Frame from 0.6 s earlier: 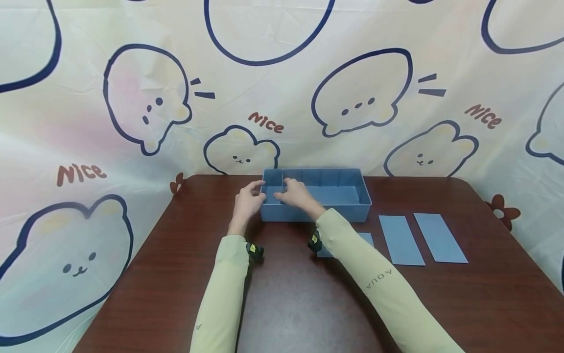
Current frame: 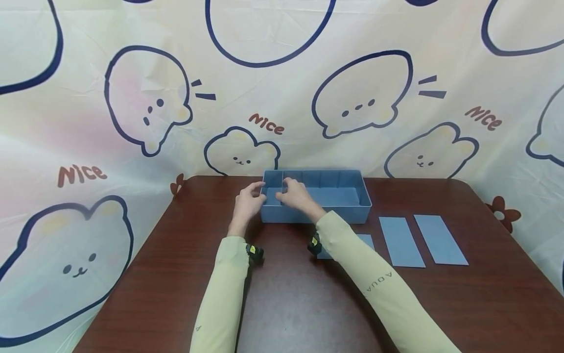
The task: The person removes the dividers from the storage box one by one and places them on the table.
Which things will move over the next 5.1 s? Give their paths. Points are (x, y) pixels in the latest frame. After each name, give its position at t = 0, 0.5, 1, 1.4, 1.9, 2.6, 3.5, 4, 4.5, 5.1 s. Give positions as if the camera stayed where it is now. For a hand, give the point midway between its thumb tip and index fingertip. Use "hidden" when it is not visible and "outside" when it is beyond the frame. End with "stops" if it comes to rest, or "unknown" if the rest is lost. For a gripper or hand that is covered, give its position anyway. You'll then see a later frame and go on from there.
blue plastic divider: (283, 192) (283, 192) (282, 191) (282, 191) (282, 191) (283, 189) (283, 187) (284, 184) (286, 181) (285, 179)
right hand: (274, 188) (275, 187) (275, 187) (274, 185) (273, 185) (274, 181) (274, 180) (276, 175) (281, 168) (284, 168)

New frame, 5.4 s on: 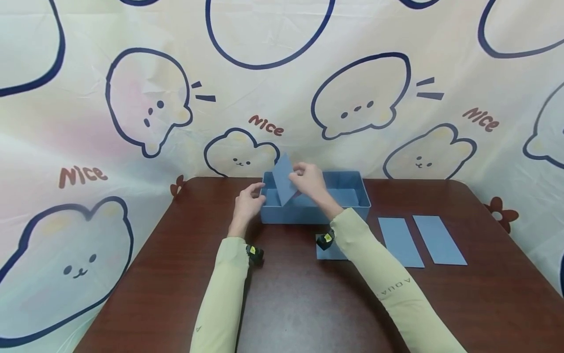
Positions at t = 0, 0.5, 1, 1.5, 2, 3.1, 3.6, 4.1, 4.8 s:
blue plastic divider: (285, 180) (286, 181) (289, 190) (291, 194) (291, 200) (291, 221) (290, 229) (287, 235) (285, 239)
right hand: (286, 171) (289, 174) (293, 180) (295, 183) (293, 189) (289, 210) (285, 218) (283, 224) (281, 229)

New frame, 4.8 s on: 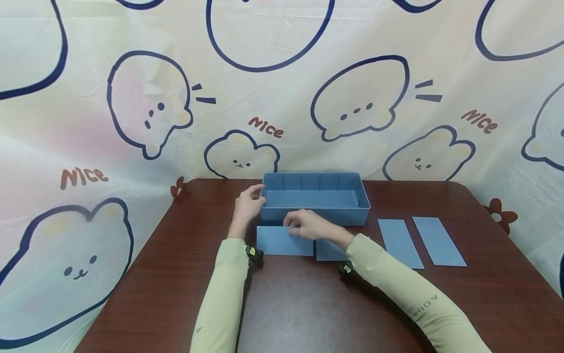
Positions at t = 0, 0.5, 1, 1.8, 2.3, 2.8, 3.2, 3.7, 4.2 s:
right hand: (280, 230) (278, 233) (277, 237) (279, 242) (276, 240) (278, 240) (285, 230) (293, 222) (308, 213)

